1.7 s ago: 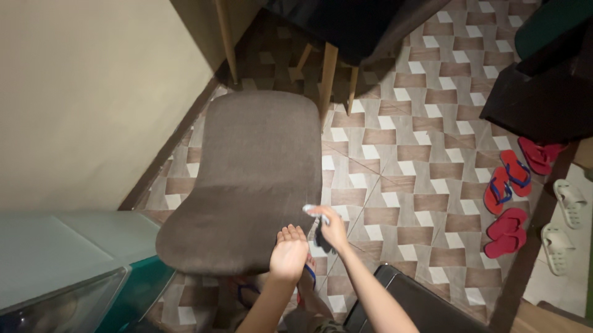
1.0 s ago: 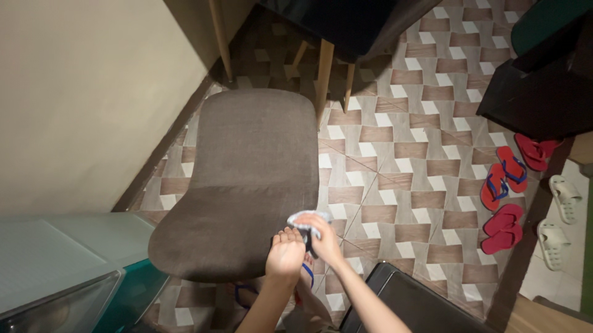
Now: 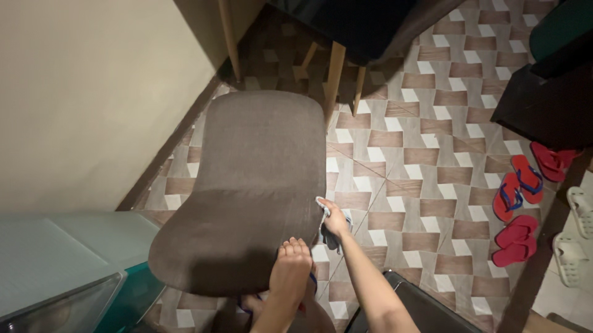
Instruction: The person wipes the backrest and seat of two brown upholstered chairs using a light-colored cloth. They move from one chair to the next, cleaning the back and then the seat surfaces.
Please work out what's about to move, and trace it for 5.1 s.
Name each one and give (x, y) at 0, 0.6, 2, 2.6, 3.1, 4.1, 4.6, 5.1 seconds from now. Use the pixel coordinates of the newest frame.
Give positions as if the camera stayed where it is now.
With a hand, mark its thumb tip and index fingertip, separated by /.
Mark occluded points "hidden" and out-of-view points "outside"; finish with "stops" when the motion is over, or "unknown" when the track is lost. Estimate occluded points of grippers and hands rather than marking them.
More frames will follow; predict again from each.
light blue striped cloth: (329, 227) (325, 239) (328, 232) (323, 247) (317, 269) (292, 290) (280, 286) (251, 278)
left hand: (302, 259)/(296, 240) (300, 255)/(296, 238) (306, 261)/(299, 242) (300, 250)/(298, 243) (267, 262)/(264, 254) (225, 271)/(227, 259) (200, 266)/(203, 254) (204, 265)/(206, 245)
right hand: (325, 214)/(317, 196) (332, 238)/(316, 219) (331, 217)/(325, 197) (327, 243)/(322, 226) (323, 277)/(309, 250) (268, 319)/(247, 281) (257, 314)/(240, 275) (230, 300)/(207, 265)

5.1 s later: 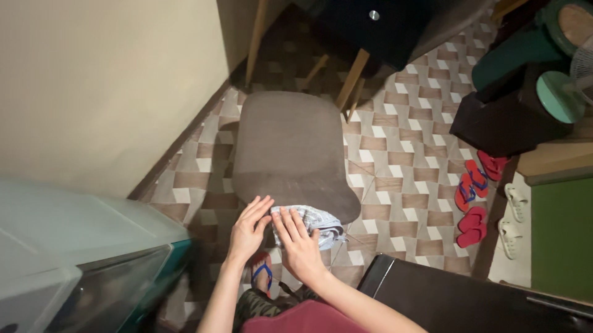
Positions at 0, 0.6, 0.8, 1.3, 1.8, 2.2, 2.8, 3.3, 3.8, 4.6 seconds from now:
light blue striped cloth: (312, 226) (331, 228) (312, 224) (342, 225) (370, 225) (364, 222) (333, 219) (392, 208) (417, 216) (393, 237)
brown upholstered chair: (292, 161) (292, 161) (292, 161) (292, 161) (292, 161) (292, 161) (294, 159) (307, 164) (323, 171) (323, 171)
left hand: (268, 217)/(271, 201) (267, 218)/(272, 201) (268, 217)/(273, 201) (267, 215)/(272, 200) (256, 216)/(262, 203) (249, 218)/(258, 203) (252, 220)/(261, 206) (322, 233)/(323, 222) (350, 237)/(351, 220) (329, 238)/(324, 224)
right hand: (291, 246)/(277, 214) (306, 248)/(302, 216) (294, 245)/(281, 212) (323, 241)/(310, 211) (355, 237)/(343, 210) (350, 228)/(338, 205) (302, 228)/(292, 211) (366, 222)/(356, 210) (397, 230)/(384, 209) (366, 251)/(366, 219)

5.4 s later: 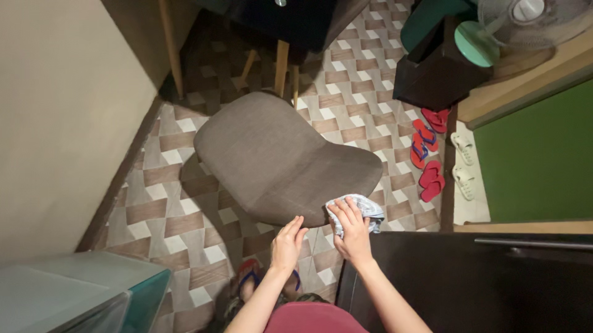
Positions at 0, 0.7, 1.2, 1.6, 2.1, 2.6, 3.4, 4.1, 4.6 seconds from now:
light blue striped cloth: (359, 211) (356, 210) (357, 210) (334, 219) (353, 207) (364, 197) (349, 211) (323, 228) (377, 207)
left hand: (306, 229)/(301, 217) (301, 231)/(298, 220) (300, 231)/(297, 219) (293, 232)/(294, 218) (297, 231)/(291, 218) (296, 230)/(291, 218) (294, 232)/(290, 220) (268, 248)/(271, 237) (303, 246)/(309, 226)
right hand: (333, 222)/(331, 206) (328, 223)/(327, 203) (325, 225)/(328, 202) (303, 238)/(303, 214) (318, 215)/(323, 201) (326, 204)/(334, 192) (326, 234)/(320, 206) (304, 248)/(298, 222) (349, 212)/(352, 195)

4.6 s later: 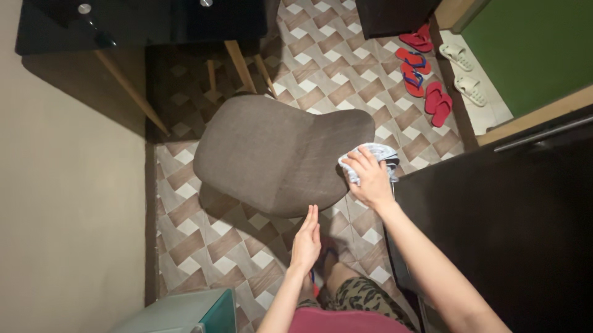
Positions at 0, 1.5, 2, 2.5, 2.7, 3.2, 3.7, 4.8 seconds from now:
light blue striped cloth: (372, 161) (331, 200) (347, 197) (358, 192) (362, 186) (367, 185) (350, 185) (320, 196)
left hand: (317, 226)/(315, 205) (257, 217)/(262, 210) (324, 174)/(347, 160) (350, 165)/(366, 162) (351, 168)/(364, 162) (361, 161)/(377, 155) (362, 149)/(382, 142) (356, 148)/(384, 143)
right hand: (348, 176)/(343, 159) (316, 212)/(307, 190) (319, 215)/(318, 199) (333, 215)/(332, 188) (341, 208)/(339, 181) (339, 201)/(346, 168) (327, 191)/(338, 163) (302, 187)/(313, 172)

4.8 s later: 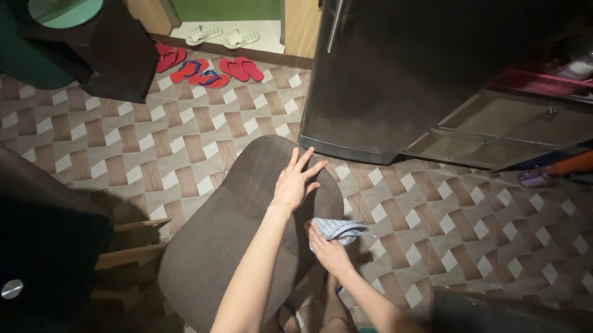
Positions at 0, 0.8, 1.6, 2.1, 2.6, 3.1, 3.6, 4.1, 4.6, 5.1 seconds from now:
light blue striped cloth: (336, 231) (339, 232) (344, 209) (330, 199) (324, 178) (309, 165) (298, 166) (324, 196) (326, 190) (314, 175)
left hand: (317, 187)/(325, 163) (316, 187)/(325, 163) (312, 190)/(321, 165) (309, 221)/(294, 213) (333, 227)/(305, 221) (335, 234)/(311, 227) (304, 223)/(298, 234) (327, 234)/(317, 238) (335, 231)/(324, 235) (340, 226)/(341, 219)
right hand: (320, 245)/(311, 229) (331, 250)/(314, 235) (334, 233)/(317, 210) (316, 207)/(302, 186) (304, 192)/(284, 172) (290, 192)/(264, 178) (275, 201)/(276, 190) (340, 243)/(327, 225) (351, 201)/(333, 211) (332, 183)/(315, 193)

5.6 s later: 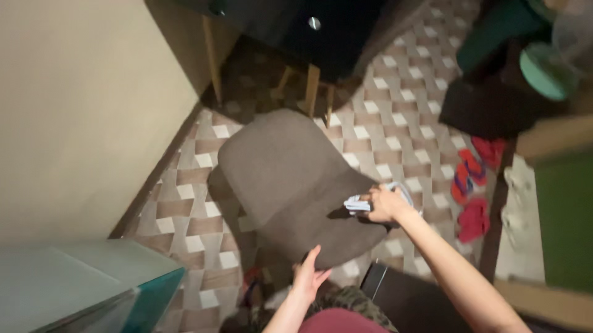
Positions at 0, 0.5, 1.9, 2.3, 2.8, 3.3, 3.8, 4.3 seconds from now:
light blue striped cloth: (375, 201) (368, 175) (358, 251) (318, 237) (293, 231) (263, 223) (262, 223) (259, 217)
brown upholstered chair: (296, 191) (310, 183) (302, 196) (300, 191) (299, 197) (305, 197) (307, 195) (308, 193)
left hand: (317, 248)/(314, 253) (341, 238)/(335, 232) (264, 246)/(261, 238) (255, 230)/(233, 231) (250, 229)/(226, 235) (235, 232)/(228, 234) stops
right hand: (362, 219)/(359, 203) (368, 185)/(367, 174) (346, 244)/(346, 232) (326, 252)/(314, 232) (291, 240)/(289, 234) (280, 227)/(255, 220) (249, 227)/(241, 216) (255, 220)/(251, 216)

